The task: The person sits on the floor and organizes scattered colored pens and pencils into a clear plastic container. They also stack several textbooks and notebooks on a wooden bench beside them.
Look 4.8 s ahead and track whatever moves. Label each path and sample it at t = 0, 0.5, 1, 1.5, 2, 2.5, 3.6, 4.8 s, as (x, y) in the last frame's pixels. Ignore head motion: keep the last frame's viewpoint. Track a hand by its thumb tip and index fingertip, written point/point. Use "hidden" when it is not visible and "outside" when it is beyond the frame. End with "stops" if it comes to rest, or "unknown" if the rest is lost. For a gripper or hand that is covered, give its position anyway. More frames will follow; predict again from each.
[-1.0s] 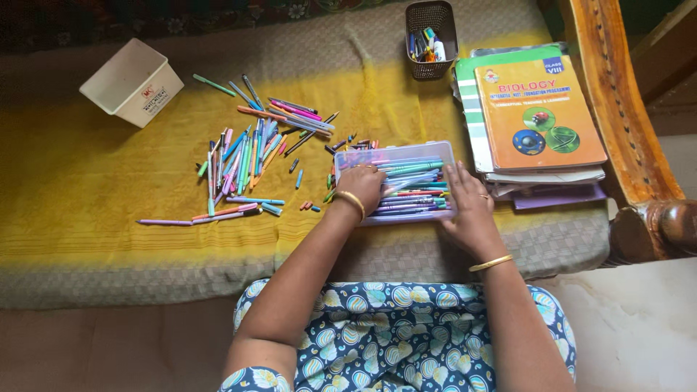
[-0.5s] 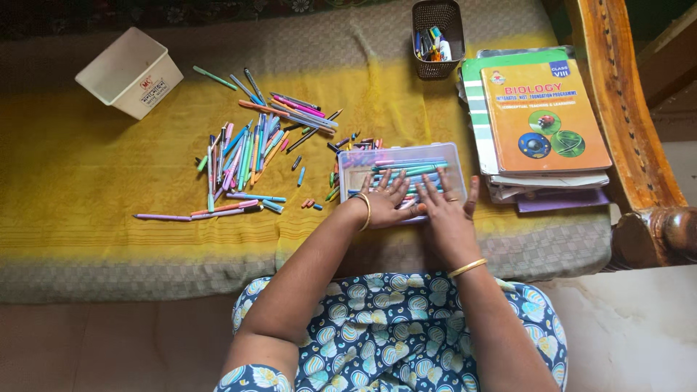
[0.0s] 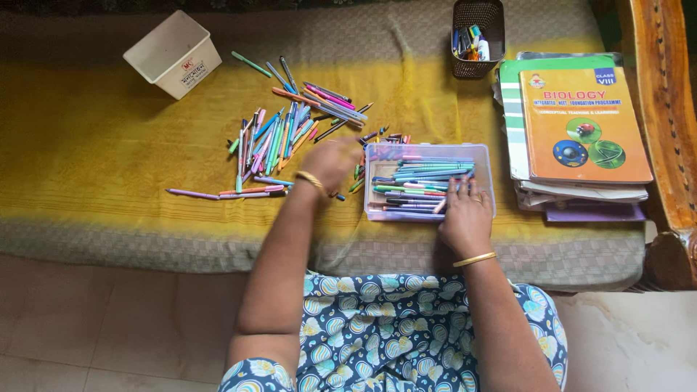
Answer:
bunch of blue and pastel pens: (267, 142) (267, 140) (273, 129) (414, 175) hidden hidden hidden hidden
bunch of pink and purple pens: (253, 193) (253, 193) (253, 193) (253, 193) (247, 187) (335, 177) (437, 203) hidden
light blue pen: (274, 181) (274, 181) (274, 181) (274, 181) (274, 181) (274, 181) (274, 181) (389, 163)
left hand: (360, 153)/(355, 139) (285, 165)/(264, 150) (267, 134)/(268, 141) (413, 187)/(410, 180) (258, 196)/(255, 184) (335, 173)/(343, 169) (462, 220)/(447, 181) (377, 171)/(386, 166)
right hand: (450, 216)/(454, 177) (452, 217)/(455, 178) (454, 218)/(452, 169) (409, 238)/(417, 181) (417, 223)/(425, 173) (402, 205)/(399, 193) (472, 175)/(491, 168) (477, 176)/(487, 163)

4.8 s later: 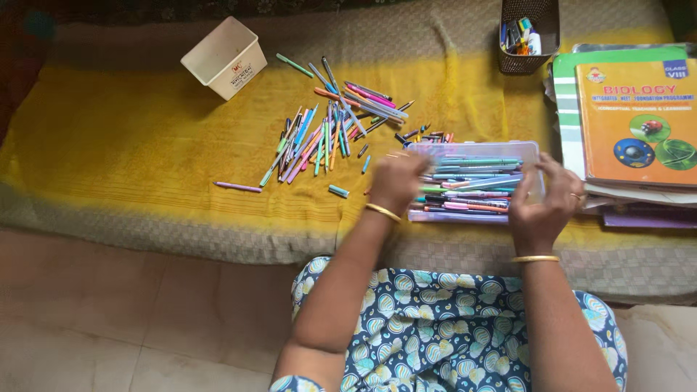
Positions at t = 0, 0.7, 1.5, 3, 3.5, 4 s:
clear plastic container: (474, 183) (478, 186) (478, 186) (469, 187) (460, 187) (471, 189)
bunch of green and yellow pens: (325, 145) (327, 141) (344, 135) (502, 191) (487, 186) (487, 186)
left hand: (416, 173)/(426, 169) (342, 153)/(334, 140) (343, 142)/(344, 138) (491, 204)/(492, 165) (451, 158)/(461, 154) (339, 134)/(328, 131)
right hand: (525, 179)/(536, 166) (460, 212)/(481, 183) (487, 194)/(482, 188) (541, 174)/(548, 169) (500, 199)/(519, 186) (509, 203)/(529, 186)

